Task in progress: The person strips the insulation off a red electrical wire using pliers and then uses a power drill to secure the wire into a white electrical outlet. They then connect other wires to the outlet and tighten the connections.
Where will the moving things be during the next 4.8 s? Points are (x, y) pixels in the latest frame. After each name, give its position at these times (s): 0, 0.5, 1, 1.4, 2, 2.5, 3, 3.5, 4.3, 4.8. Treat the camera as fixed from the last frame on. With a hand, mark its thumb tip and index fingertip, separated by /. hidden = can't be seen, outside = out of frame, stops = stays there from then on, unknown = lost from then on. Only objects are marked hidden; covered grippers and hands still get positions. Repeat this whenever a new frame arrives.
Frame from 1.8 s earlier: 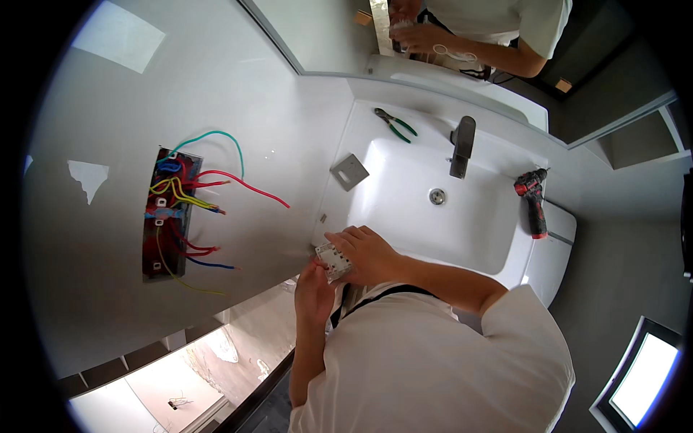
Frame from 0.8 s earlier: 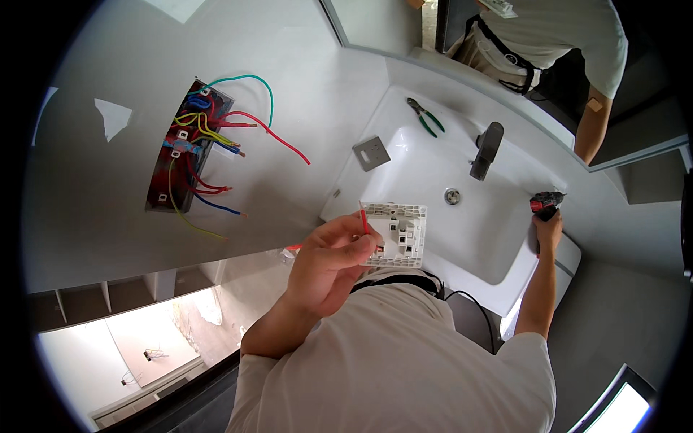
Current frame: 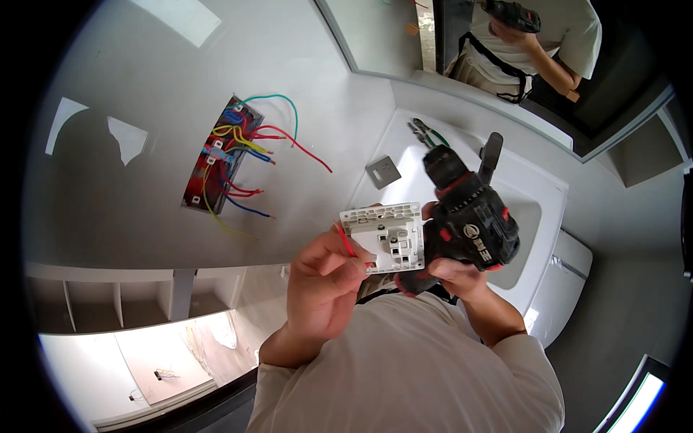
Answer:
white electrical outlet: (383, 238) (354, 246) (370, 231) (370, 234) (367, 238) (292, 255) (289, 266) (291, 267) (296, 274) (303, 282)
black and red power drill: (466, 222) (423, 220) (450, 227) (448, 246) (443, 266) (436, 266) (431, 265) (421, 264) (419, 269) (407, 291)
short red wire: (346, 240) (295, 294) (336, 282) (332, 274) (327, 275) (257, 275) (249, 284) (248, 283) (263, 288) (272, 291)
left hand: (358, 268)/(364, 254) (333, 296)/(313, 290) (370, 279)/(351, 279) (358, 281)/(347, 276) (354, 280)/(344, 272) (281, 290)/(280, 274) (275, 298)/(274, 288) (274, 298)/(275, 290) (282, 301)/(286, 293) (293, 301)/(294, 298)
right hand: (434, 267)/(434, 207) (387, 267)/(389, 218) (390, 271)/(379, 242) (385, 281)/(415, 214) (374, 295)/(378, 244) (403, 306)/(399, 280) (425, 313)/(411, 286) (421, 306)/(403, 290) (436, 314)/(413, 291) (426, 316)/(400, 286)

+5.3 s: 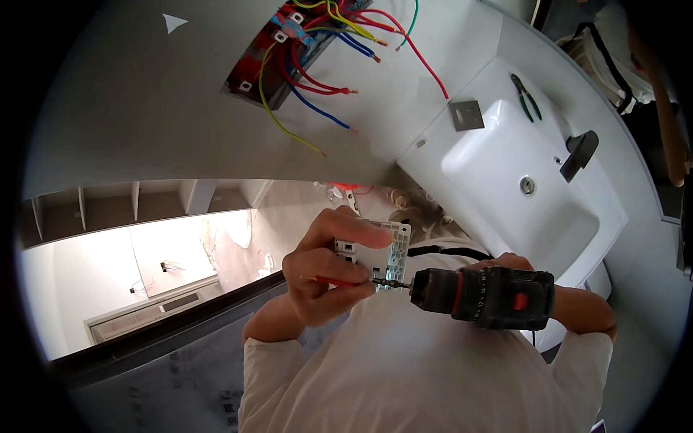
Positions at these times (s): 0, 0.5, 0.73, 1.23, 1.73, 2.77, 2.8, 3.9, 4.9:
white electrical outlet: (377, 253) (371, 263) (366, 260) (358, 224) (501, 220) (437, 189) (440, 189) (468, 153) (505, 158)
black and red power drill: (489, 297) (484, 303) (481, 302) (507, 240) (336, 312) (339, 339) stops
short red wire: (334, 281) (327, 292) (328, 289) (335, 232) (515, 209) (450, 190) (453, 190) (454, 154) (507, 177)
left hand: (368, 285)/(363, 281) (365, 292)/(356, 289) (364, 290)/(354, 284) (337, 228)/(349, 237) (524, 182)/(532, 198) (451, 221)/(471, 153) (451, 220)/(469, 151) (459, 192)/(439, 131) (469, 211)/(489, 169)
right hand: (478, 317)/(455, 277) (475, 318)/(445, 279) (475, 320)/(445, 276) (489, 270)/(480, 235) (352, 322)/(322, 312) (487, 177)/(468, 157) (486, 176)/(470, 158) (538, 131)/(441, 79) (573, 172)/(505, 78)

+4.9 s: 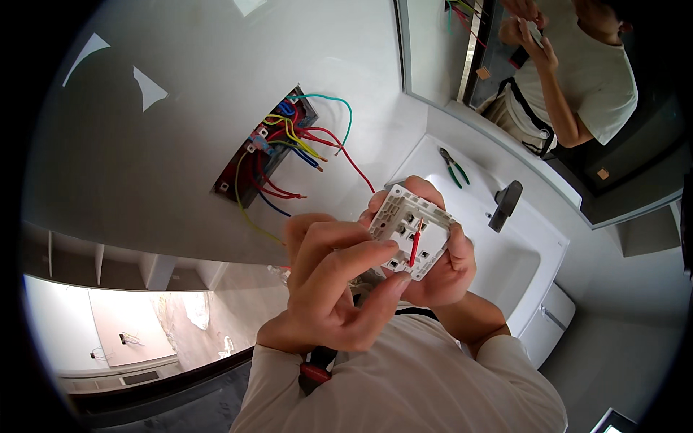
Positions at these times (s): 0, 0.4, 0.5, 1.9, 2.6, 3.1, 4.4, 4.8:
white electrical outlet: (412, 233) (410, 231) (411, 230) (369, 171) (369, 157) (366, 156) (361, 159) (359, 159)
short red wire: (415, 246) (393, 233) (392, 238) (345, 183) (352, 177) hidden hidden hidden
left hand: (390, 273)/(392, 245) (384, 259)/(391, 233) (382, 262)/(388, 238) (312, 176)/(317, 152) (328, 170)/(331, 155) (332, 170)/(330, 153) (326, 170)/(317, 164) (327, 175)/(320, 168)
right hand: (466, 230)/(408, 177) (453, 246)/(412, 185) (456, 247)/(415, 187) (390, 153)/(366, 137) (391, 147)/(367, 125) (378, 161)/(367, 128) (368, 159)/(363, 128) (364, 171)/(363, 132)

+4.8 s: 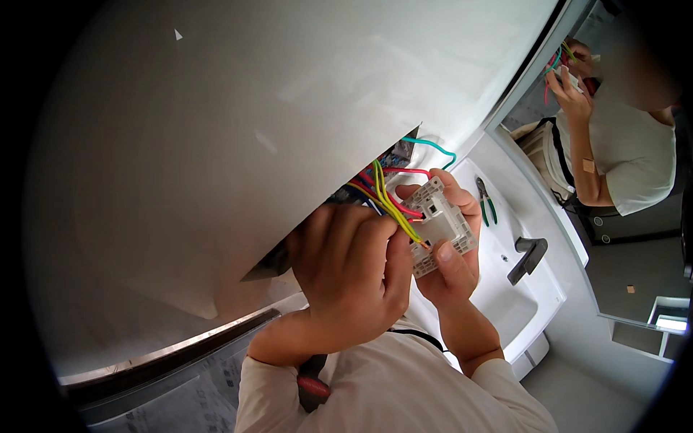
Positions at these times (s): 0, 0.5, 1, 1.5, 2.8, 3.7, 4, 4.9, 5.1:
white electrical outlet: (439, 226) (437, 229) (435, 231) (428, 236) (430, 228) (430, 232) (441, 219) stops
left hand: (395, 236)/(392, 231) (393, 239)/(396, 225) (391, 237)/(399, 226) (383, 236)/(395, 223) (376, 231)/(403, 215) (389, 231)/(399, 213) (414, 235)/(432, 208) (379, 221)/(403, 204) (378, 221)/(405, 203)
right hand: (445, 249)/(447, 186) (430, 254)/(443, 202) (422, 257)/(446, 216) (406, 264)/(438, 230) (402, 256)/(433, 215) (405, 254)/(447, 183) (416, 248)/(450, 171) (414, 252)/(437, 179) (417, 253)/(433, 186)

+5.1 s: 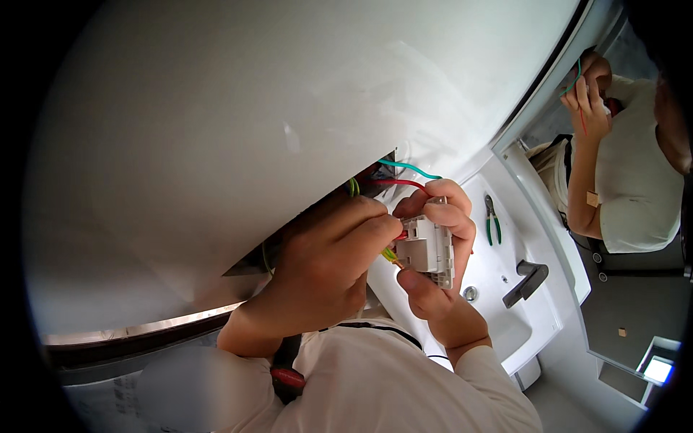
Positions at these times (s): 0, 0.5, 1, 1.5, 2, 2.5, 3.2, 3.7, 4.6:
white electrical outlet: (427, 246) (428, 245) (422, 251) (421, 250) (399, 256) (399, 254) (410, 254) (401, 252) (396, 273)
pair of red wires: (402, 234) (405, 234) (389, 233) (375, 232) (362, 231) (348, 229) (348, 216) (353, 236) (357, 225)
left hand: (365, 240)/(392, 227) (362, 242)/(385, 236) (364, 264)/(374, 254) (372, 240)/(390, 229) (366, 322)/(353, 279) (351, 251)/(368, 207) (367, 257)/(389, 216) (353, 260)/(384, 220) (368, 274)/(361, 223)
right hand: (402, 275)/(424, 211) (396, 271)/(426, 233) (398, 266)/(408, 236) (389, 280)/(431, 208) (365, 266)/(417, 269) (398, 293)/(393, 293) (395, 297)/(404, 307) (396, 291)/(409, 298) (357, 303)/(400, 248)

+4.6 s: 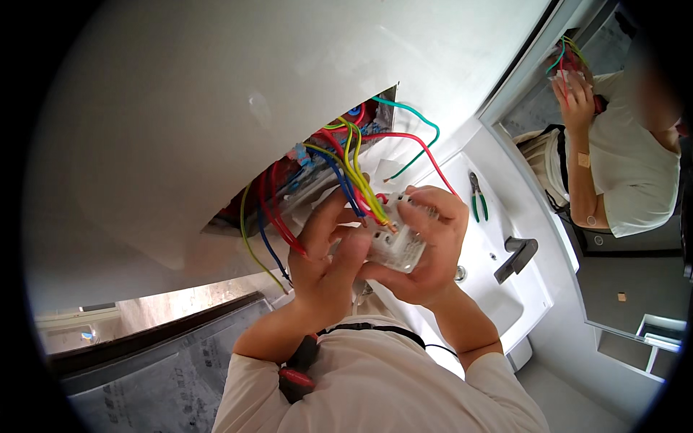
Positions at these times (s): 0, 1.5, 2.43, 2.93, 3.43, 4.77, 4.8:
white electrical outlet: (396, 234) (365, 247) (390, 239) (398, 244) (407, 246) (376, 262) (378, 261)
short red wire: (381, 198) hidden (387, 193) (397, 202) (420, 210) (402, 231) (403, 230)
pair of red wires: (355, 184) (355, 184) (355, 184) (362, 188) (365, 187) (355, 148) (355, 149)
left hand: (368, 235)/(358, 184) (364, 255)/(367, 223) (390, 241)/(392, 212) (375, 213)/(386, 202) (383, 206)/(391, 212) (341, 240)/(346, 223) (341, 242)/(346, 223)
right hand: (355, 269)/(401, 205) (388, 216)/(372, 209) (405, 197)/(400, 192) (415, 203)/(406, 190) (428, 211)/(419, 199) (386, 193)/(387, 195) (384, 194)/(384, 196)

